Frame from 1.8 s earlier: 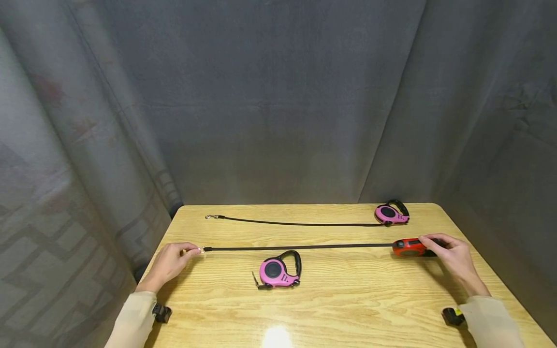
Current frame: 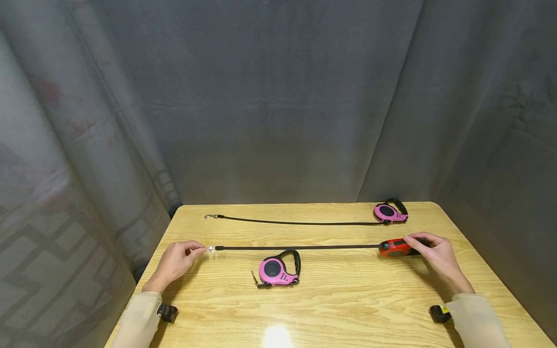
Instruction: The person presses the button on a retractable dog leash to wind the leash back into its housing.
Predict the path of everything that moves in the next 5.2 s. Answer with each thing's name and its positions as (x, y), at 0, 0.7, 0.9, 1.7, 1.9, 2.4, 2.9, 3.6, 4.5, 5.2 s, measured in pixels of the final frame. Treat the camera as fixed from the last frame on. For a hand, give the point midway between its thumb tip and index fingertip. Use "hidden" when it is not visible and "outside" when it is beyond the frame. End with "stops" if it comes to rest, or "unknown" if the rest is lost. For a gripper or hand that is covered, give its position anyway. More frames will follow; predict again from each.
red retractable dog leash: (398, 247) (389, 245) (387, 245) (381, 246) (379, 246) (375, 247) (370, 247) (359, 247) (347, 247) (340, 249)
left hand: (205, 252) (208, 252) (210, 253) (213, 253) (215, 253) (219, 252) (223, 253) (230, 253) (236, 254) (242, 256)
right hand: (413, 240) (403, 238) (401, 238) (393, 238) (391, 238) (386, 240) (381, 239) (370, 241) (356, 242) (349, 244)

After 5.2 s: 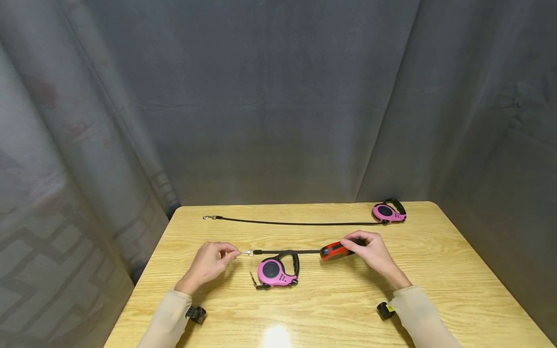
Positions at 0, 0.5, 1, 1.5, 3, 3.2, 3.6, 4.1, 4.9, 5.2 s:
red retractable dog leash: (339, 249) (334, 250) (329, 251) (323, 251) (313, 256) (314, 255) (316, 255) (316, 255) (313, 251) (319, 259)
left hand: (240, 257) (243, 258) (248, 258) (254, 260) (275, 267) (277, 267) (283, 272) (303, 261) (307, 258) (314, 264)
right hand: (348, 244) (343, 245) (337, 245) (331, 245) (321, 250) (322, 250) (325, 249) (325, 252) (332, 248) (338, 259)

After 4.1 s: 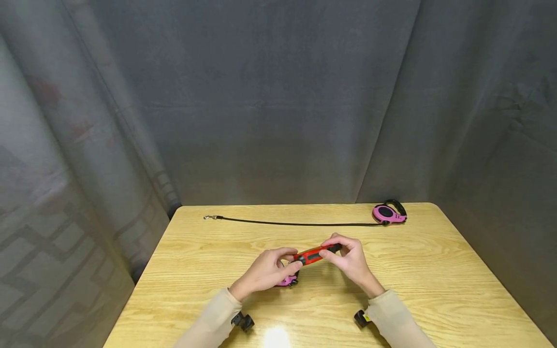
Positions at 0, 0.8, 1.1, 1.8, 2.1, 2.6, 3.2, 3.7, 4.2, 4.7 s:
red retractable dog leash: (316, 255) (314, 252) (319, 259) (326, 267) (326, 271) stops
left hand: (303, 261) (307, 258) (314, 265) (322, 279) (322, 280) (323, 279) (305, 267) (282, 262) (261, 255) (241, 247)
right hand: (325, 252) (332, 249) (338, 259) (344, 270) (344, 273) (344, 274) (356, 258) (363, 252) (374, 247) (385, 240)

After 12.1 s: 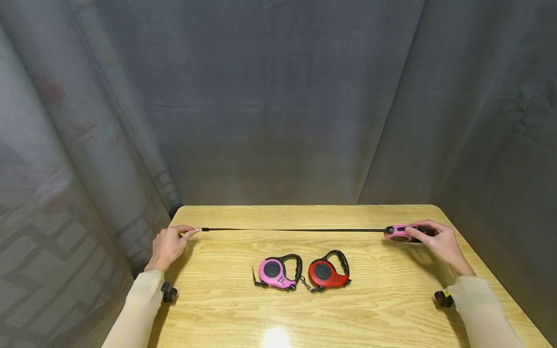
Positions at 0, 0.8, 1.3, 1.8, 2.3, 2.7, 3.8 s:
pink retractable dog leash: (404, 233) (397, 233) (392, 233) (385, 234) (378, 234) (372, 234) (356, 233)
left hand: (195, 232) (200, 230) (201, 231) (204, 233) (209, 233) (212, 234) (220, 234)
right hand: (416, 230) (406, 230) (403, 229) (395, 229) (387, 229) (381, 229) (364, 229)

